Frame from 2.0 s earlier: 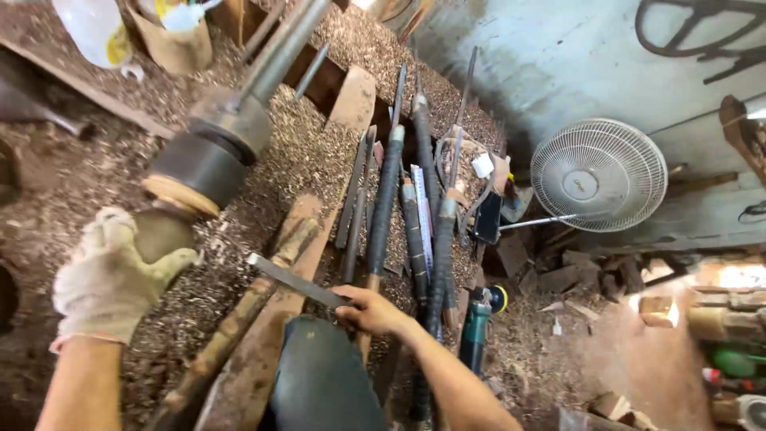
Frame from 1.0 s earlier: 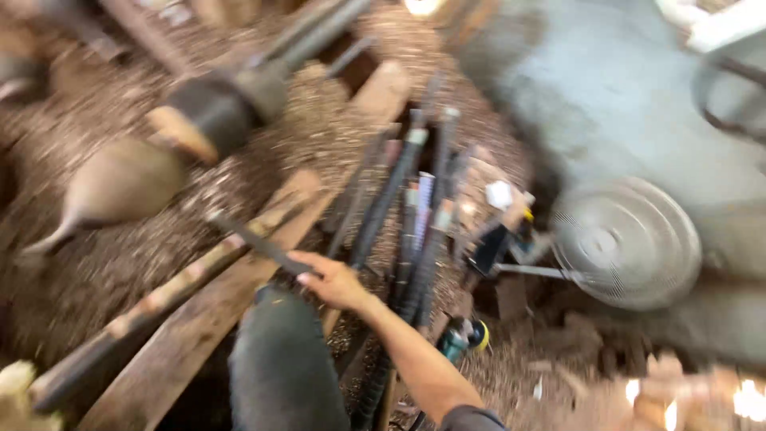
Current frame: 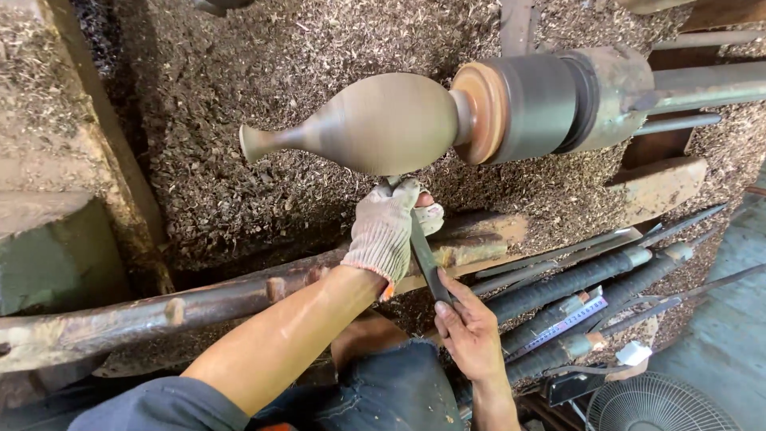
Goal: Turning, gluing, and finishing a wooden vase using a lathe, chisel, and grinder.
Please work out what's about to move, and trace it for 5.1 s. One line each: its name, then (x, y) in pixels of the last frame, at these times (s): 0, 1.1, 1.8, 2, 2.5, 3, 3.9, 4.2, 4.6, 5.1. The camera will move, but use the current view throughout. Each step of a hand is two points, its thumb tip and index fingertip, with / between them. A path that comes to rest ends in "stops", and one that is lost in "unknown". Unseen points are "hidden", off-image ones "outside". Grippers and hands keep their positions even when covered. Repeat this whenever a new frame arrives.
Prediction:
flat steel chisel: (423, 249) (440, 248) (439, 248) (433, 249) (432, 258) (436, 257) (445, 235) (445, 237) (457, 235) (468, 228)
left hand: (411, 183)/(415, 182) (431, 174)/(434, 177) (427, 172)/(425, 182) (420, 174)/(418, 184) (412, 180)/(411, 187) (422, 184)/(421, 191) (421, 174)/(425, 187) (422, 173)/(425, 183) (436, 176)/(441, 189) (447, 167)/(449, 173)
right hand: (437, 308)/(439, 274) (451, 298)/(459, 269) (451, 295)/(458, 267) (446, 300)/(451, 269) (445, 307)/(445, 275) (449, 311)/(450, 280) (469, 285)/(464, 248) (467, 284)/(464, 252) (482, 285)/(482, 255) (492, 280)/(496, 249)

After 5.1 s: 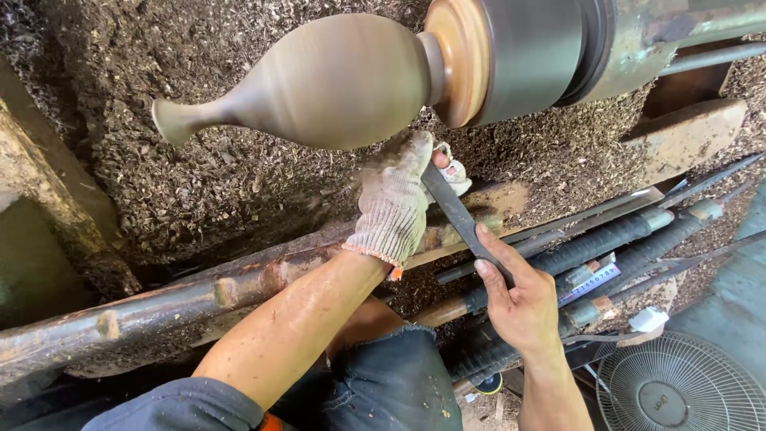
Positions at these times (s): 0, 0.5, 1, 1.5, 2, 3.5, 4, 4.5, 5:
flat steel chisel: (451, 206) (444, 206) (426, 218) (423, 216) (442, 211) (416, 216) (416, 222) (454, 178) (460, 176)
left hand: (426, 134)/(429, 141) (418, 131)/(425, 148) (399, 139)/(404, 153) (393, 139)/(392, 148) (420, 137)/(424, 153) (401, 134)/(400, 143) (395, 145)/(392, 150) (418, 116)/(423, 118) (423, 111)/(429, 115)
right hand: (479, 264)/(484, 229) (469, 264)/(474, 230) (449, 271)/(451, 238) (451, 272)/(448, 238) (465, 270)/(469, 235) (429, 271)/(437, 238) (434, 279)/(438, 244) (496, 234)/(489, 198) (495, 231)/(496, 196)

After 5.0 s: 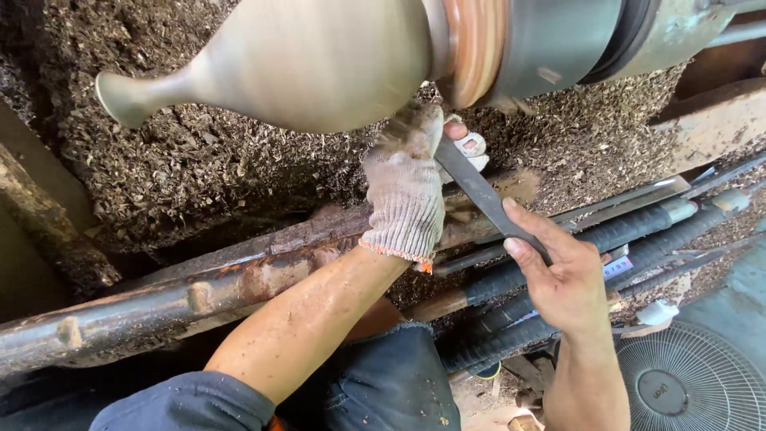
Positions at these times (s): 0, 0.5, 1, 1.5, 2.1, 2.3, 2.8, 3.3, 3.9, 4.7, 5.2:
flat steel chisel: (473, 184) (478, 181) (481, 176) (479, 177) (473, 181) (471, 185) (454, 198) (443, 204) (434, 214) (410, 234) (391, 245)
left hand: (435, 111)/(442, 115) (447, 106)/(454, 113) (454, 104)/(464, 116) (452, 99)/(462, 119) (446, 107)/(454, 121) (448, 106)/(454, 116) (429, 115)/(433, 124) (419, 116)/(417, 132) (425, 133)/(423, 153) (390, 139)/(393, 140) (344, 171)/(315, 130)
right hand: (508, 244)/(512, 207) (511, 245)/(520, 211) (515, 249)/(519, 216) (515, 249)/(519, 214) (506, 249)/(513, 217) (502, 251)/(510, 221) (479, 257)/(487, 226) (464, 259)/(470, 226) (448, 278)/(460, 247) (421, 286)/(431, 251) (420, 317)/(426, 273)

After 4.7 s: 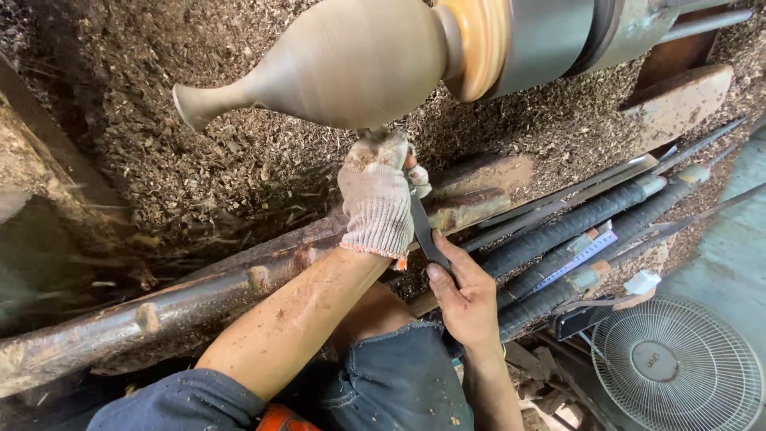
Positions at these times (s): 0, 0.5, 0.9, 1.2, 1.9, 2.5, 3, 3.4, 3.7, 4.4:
flat steel chisel: (420, 223) (407, 232) (464, 262) (494, 281) (375, 260) (379, 190) (376, 195) (375, 197) (375, 199) (383, 193)
long wooden tool rest pole: (206, 299) (206, 299) (206, 299) (206, 299) (130, 245) (156, 259) stops
left hand: (399, 139)/(400, 140) (373, 168)/(340, 135) (357, 64)/(374, 49) (377, 112)/(374, 21) (140, 312)/(218, 247) (391, 123)/(395, 131) (378, 111)/(383, 126) (368, 106)/(377, 114) (366, 109)/(371, 115) (386, 110)/(392, 130)
right hand: (431, 269)/(437, 237) (433, 296)/(434, 257) (470, 328)/(477, 312) (464, 343)/(478, 322) (350, 338)/(382, 305) (363, 256)/(382, 229) (370, 250)/(388, 224) (370, 254)/(386, 227) (369, 254)/(386, 225) (372, 245)/(391, 221)

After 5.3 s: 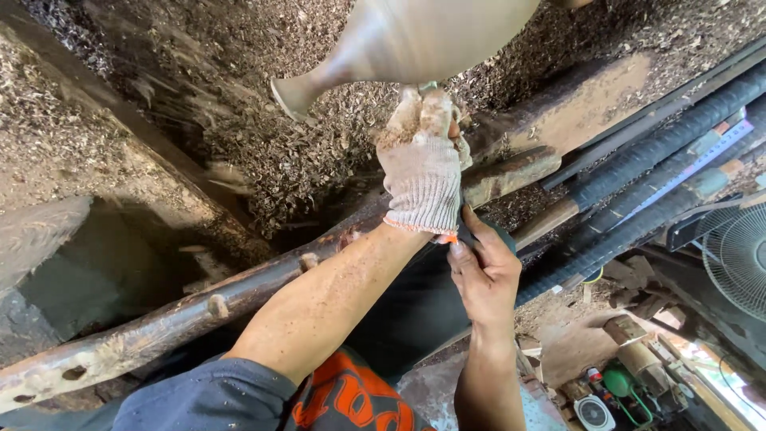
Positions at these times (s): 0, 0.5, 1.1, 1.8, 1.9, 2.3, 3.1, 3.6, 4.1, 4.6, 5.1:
flat steel chisel: (461, 192) (425, 198) (434, 182) (422, 177) (422, 178) (427, 174) (447, 173) (451, 175) (439, 177) (431, 177) (424, 175)
left hand: (450, 108)/(454, 111) (416, 111)/(421, 113) (447, 111)/(440, 115) (420, 103)/(412, 90) (418, 104)/(412, 94) (429, 104)/(421, 85) (450, 102)/(453, 109) (460, 109)/(462, 116) (440, 104)/(441, 102) (427, 101)/(429, 103) (414, 105)/(413, 109)
right hand: (454, 243)/(465, 209) (439, 266)/(447, 229) (418, 254)/(436, 221) (415, 255)/(416, 236) (416, 255)/(417, 232) (415, 252)/(424, 219) (444, 246)/(465, 213) (448, 245)/(465, 212) (432, 248)/(451, 213) (423, 251)/(441, 213) (423, 252)/(435, 210)

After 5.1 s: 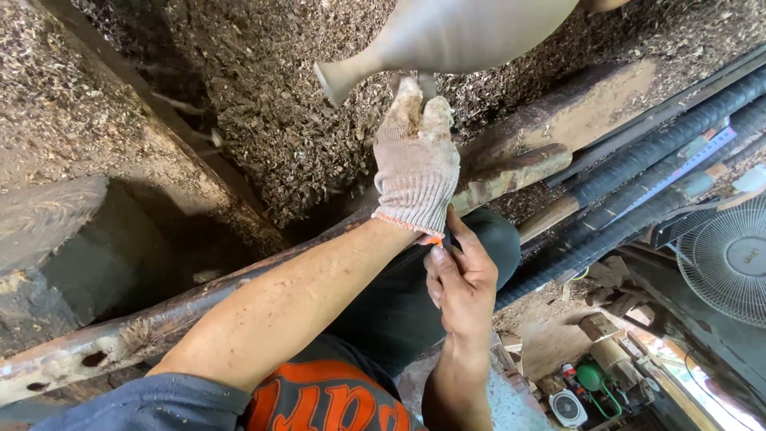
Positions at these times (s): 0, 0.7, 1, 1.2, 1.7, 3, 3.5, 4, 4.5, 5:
flat steel chisel: (443, 174) (457, 169) (468, 166) (476, 166) (462, 171) hidden (425, 206) (397, 202) (400, 195) (396, 187)
left hand: (440, 103)/(437, 107) (466, 119)/(458, 122) (467, 109)/(473, 109) (491, 116)/(483, 116) (473, 113)/(472, 115) (412, 123)/(410, 140) (454, 83)/(400, 34) (369, 105)/(351, 82) (425, 117)/(395, 133) (427, 119)/(420, 114)
right hand: (436, 250)/(449, 209) (450, 244)/(468, 208) (462, 239)/(482, 205) (470, 236)/(489, 205) (450, 244)/(470, 212) (421, 255)/(426, 216) (413, 285)/(434, 246) (383, 282)/(400, 234) (373, 269)/(402, 222) (372, 260)/(397, 214)

